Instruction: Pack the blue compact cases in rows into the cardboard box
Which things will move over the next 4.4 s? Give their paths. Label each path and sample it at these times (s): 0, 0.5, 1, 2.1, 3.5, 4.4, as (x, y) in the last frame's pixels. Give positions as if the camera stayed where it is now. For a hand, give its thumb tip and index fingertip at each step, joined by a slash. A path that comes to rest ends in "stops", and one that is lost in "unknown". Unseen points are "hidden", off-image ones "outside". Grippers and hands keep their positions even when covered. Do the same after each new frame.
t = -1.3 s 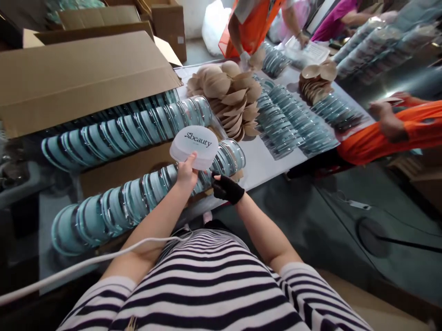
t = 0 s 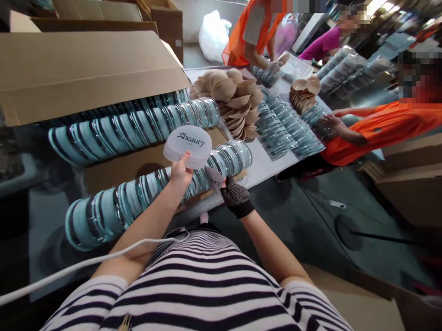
stack of white oval beauty labels: (188, 146) (188, 146) (190, 145) (172, 149) (163, 156) (150, 158)
white oval beauty label: hidden hidden (222, 129) (199, 185) hidden hidden
left hand: (189, 151)/(181, 143) (190, 151)/(182, 144) (193, 152)/(185, 142) (174, 155)/(169, 149) (167, 163)/(160, 156) (151, 162)/(142, 155)
right hand: (222, 181)/(223, 179) (213, 182)/(212, 185) (221, 152)/(219, 145) (205, 196)/(207, 189) (221, 170)/(227, 165) (186, 195)/(187, 196)

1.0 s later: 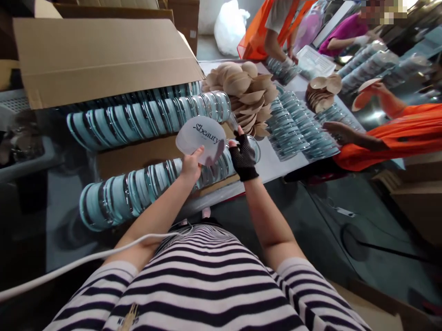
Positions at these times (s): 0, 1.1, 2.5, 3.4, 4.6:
stack of white oval beauty labels: (200, 140) (181, 143) (172, 148) (159, 149) (153, 160)
white oval beauty label: (233, 126) (205, 180) hidden hidden hidden
left hand: (202, 147)/(195, 137) (183, 149)/(179, 143) (176, 156)/(169, 148) (160, 154)/(152, 146) (165, 166)/(161, 161)
right hand: (230, 149)/(229, 142) (211, 192)/(212, 185) (229, 167)/(235, 163) (191, 189)/(192, 190) (198, 168)/(206, 162)

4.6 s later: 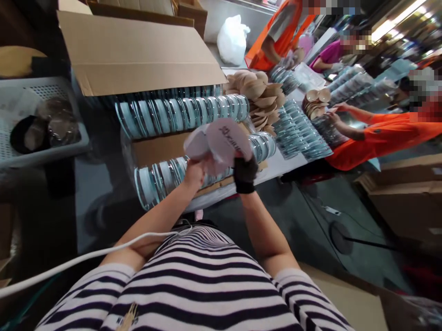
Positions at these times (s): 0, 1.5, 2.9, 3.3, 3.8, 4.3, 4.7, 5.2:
stack of white oval beauty labels: (199, 147) (183, 139) (166, 144) (171, 144) (162, 148) (144, 144) stops
white oval beauty label: hidden hidden hidden hidden (176, 135) (177, 185) (177, 182) hidden
left hand: (210, 152)/(204, 148) (187, 144)/(179, 138) (167, 146)/(161, 142) (173, 148)/(166, 143) (173, 149)/(166, 142) (146, 147)/(139, 141) stops
right hand: (240, 154)/(241, 151) (215, 155)/(213, 148) (192, 183)/(193, 184) (202, 166)/(199, 163) (191, 149)/(194, 143) (182, 199)/(185, 191) (182, 189)/(184, 187) (175, 198)/(173, 194)

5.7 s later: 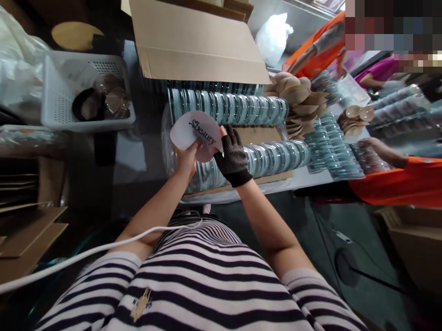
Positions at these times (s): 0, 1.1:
stack of white oval beauty labels: (190, 135) (133, 180)
white oval beauty label: (205, 132) (208, 199)
left hand: (202, 140)/(193, 131) (143, 169)/(111, 168)
right hand: (216, 145)/(219, 126) (215, 209)/(215, 190)

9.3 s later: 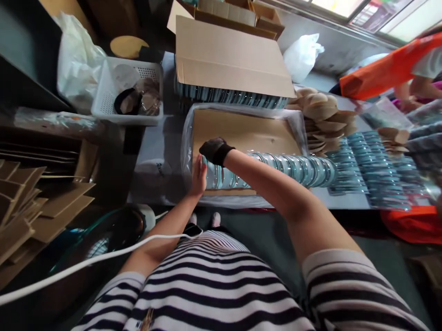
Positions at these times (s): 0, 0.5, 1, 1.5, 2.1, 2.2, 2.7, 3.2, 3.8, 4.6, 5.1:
left hand: (203, 165)/(200, 153) (205, 164)/(200, 150) (220, 172)/(220, 161) (223, 173)/(223, 162) (233, 176)/(234, 163) (233, 176)/(233, 163) (233, 177)/(234, 164) (248, 178)/(249, 161) (248, 180)/(248, 162) (261, 179)/(262, 162) (272, 180)/(271, 162)

